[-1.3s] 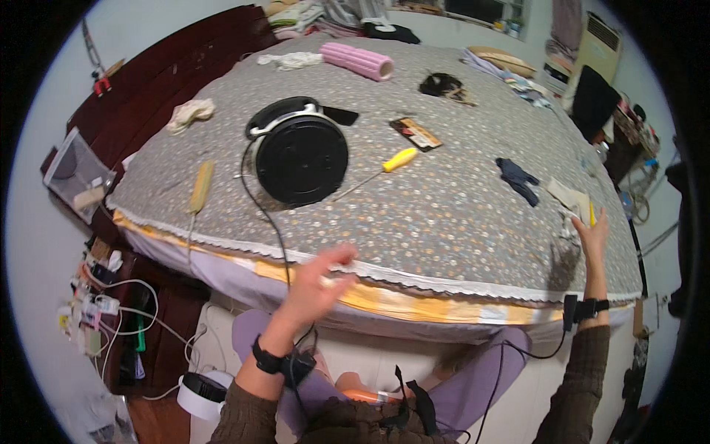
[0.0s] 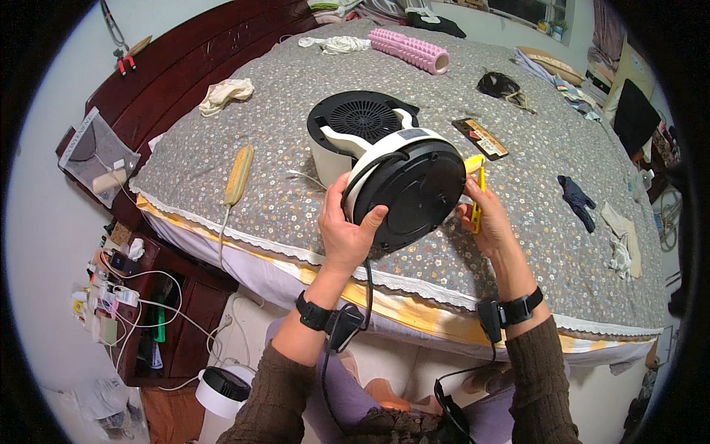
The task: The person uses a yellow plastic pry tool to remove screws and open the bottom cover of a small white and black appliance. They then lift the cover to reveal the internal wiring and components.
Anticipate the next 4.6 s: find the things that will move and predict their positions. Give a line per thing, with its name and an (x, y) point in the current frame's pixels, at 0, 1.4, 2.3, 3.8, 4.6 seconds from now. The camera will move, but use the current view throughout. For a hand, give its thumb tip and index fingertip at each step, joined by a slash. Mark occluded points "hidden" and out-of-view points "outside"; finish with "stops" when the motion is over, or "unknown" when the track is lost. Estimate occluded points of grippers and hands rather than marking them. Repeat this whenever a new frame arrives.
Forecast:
white and black fan appliance: (386, 172) (393, 173) (393, 171) (400, 160) (400, 160)
slim yellow screwdriver tool: (478, 200) (445, 188) (447, 179) (449, 176) (440, 170)
left hand: (388, 208)/(349, 176) (359, 207)/(331, 171) (367, 212)/(334, 173) (396, 183)/(378, 135) (396, 185)/(378, 137)
right hand: (468, 178)/(460, 180) (457, 194)/(450, 178) (455, 179)/(451, 175) (456, 187)/(448, 167) (456, 191)/(448, 171)

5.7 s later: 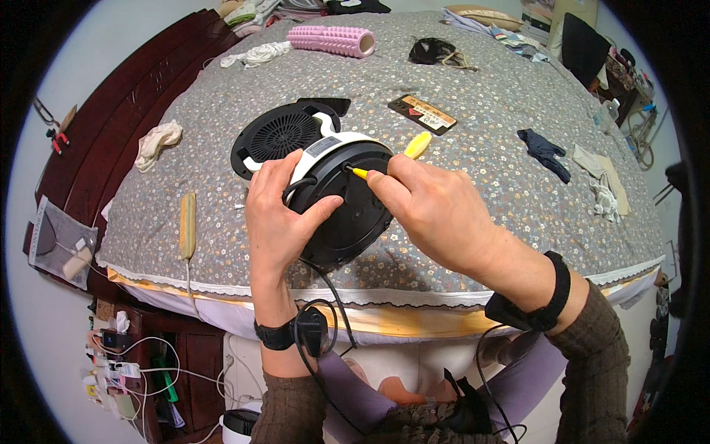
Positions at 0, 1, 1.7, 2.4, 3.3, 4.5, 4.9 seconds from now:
slim yellow screwdriver tool: (372, 178) (388, 182) (384, 178) (373, 173) (384, 186) (392, 184) (390, 181)
right hand: (392, 200)/(395, 194) (381, 176)/(379, 194) (381, 188)/(381, 184) (392, 185)/(401, 180) (377, 190)/(380, 202) (387, 192)/(396, 187) (394, 195)/(404, 189)

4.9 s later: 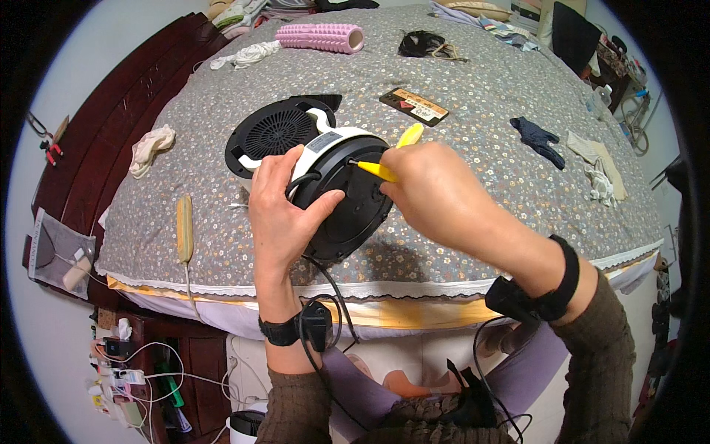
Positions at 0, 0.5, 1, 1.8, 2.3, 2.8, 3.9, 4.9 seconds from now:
right hand: (388, 186)/(398, 181) (389, 187)/(390, 182) (388, 178)/(402, 184) (386, 195)/(396, 203) (392, 193)/(388, 195) (394, 186)/(394, 178) (393, 192)/(393, 171) (389, 188)/(382, 176)

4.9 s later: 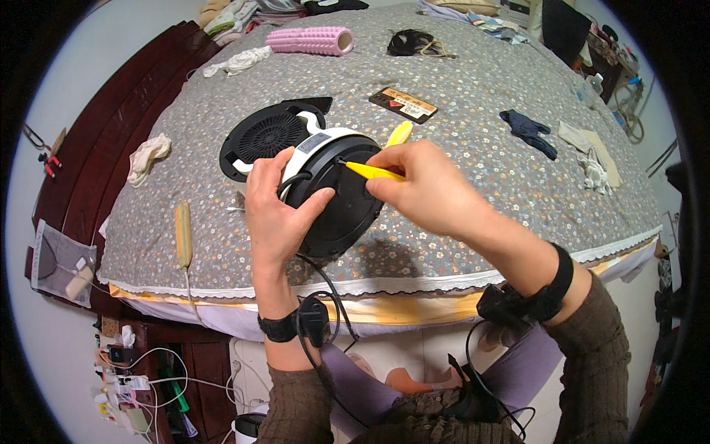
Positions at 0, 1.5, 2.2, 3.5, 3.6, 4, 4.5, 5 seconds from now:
white and black fan appliance: (309, 176) (310, 178) (322, 177) stops
slim yellow screwdriver tool: (379, 174) (399, 168) (407, 172) (415, 179) stops
left hand: (327, 194)/(294, 156) (324, 192)/(290, 154) (303, 194)/(274, 155) (308, 192)/(270, 156) stops
right hand: (376, 185)/(370, 175) (403, 176)/(407, 170) (413, 174)/(406, 160) (421, 186)/(415, 177) (421, 184)/(415, 175) (420, 183)/(411, 177) (421, 184)/(416, 174) (417, 178)/(411, 171)

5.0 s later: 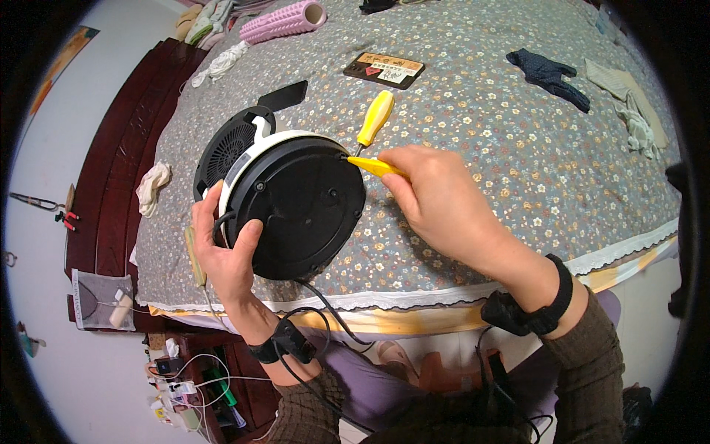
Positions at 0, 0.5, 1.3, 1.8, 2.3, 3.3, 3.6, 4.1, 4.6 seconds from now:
slim yellow screwdriver tool: (385, 170) (388, 164) (380, 158) (379, 158) (383, 153) (395, 164) (390, 161) stops
right hand: (388, 174)/(384, 164) (386, 174)/(380, 172) (381, 161)/(396, 160) (376, 162)/(393, 155) (378, 154)/(392, 145) (395, 173)/(394, 168) (394, 168)/(385, 156) (392, 169)/(385, 157) (385, 167)/(380, 157)

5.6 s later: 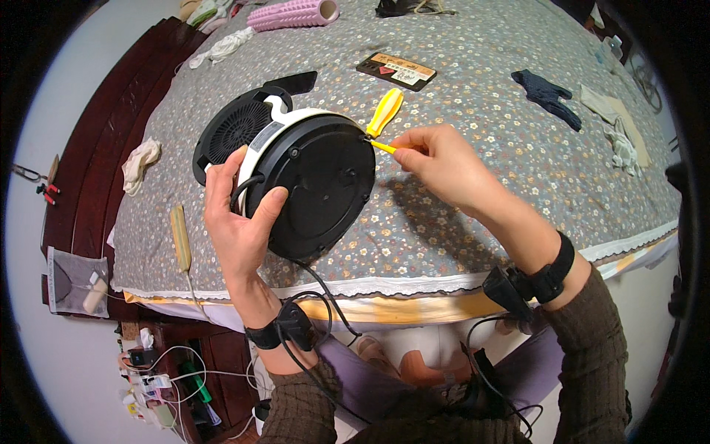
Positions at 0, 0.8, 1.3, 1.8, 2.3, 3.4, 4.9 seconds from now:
slim yellow screwdriver tool: (395, 151) (398, 143) (389, 145) (392, 146) (408, 198) stops
right hand: (394, 155)/(393, 150) (398, 146)/(403, 135) (401, 147)/(401, 137) (393, 144)/(396, 141) (368, 179)/(376, 182) (362, 178)/(366, 182) (361, 176)/(373, 185)

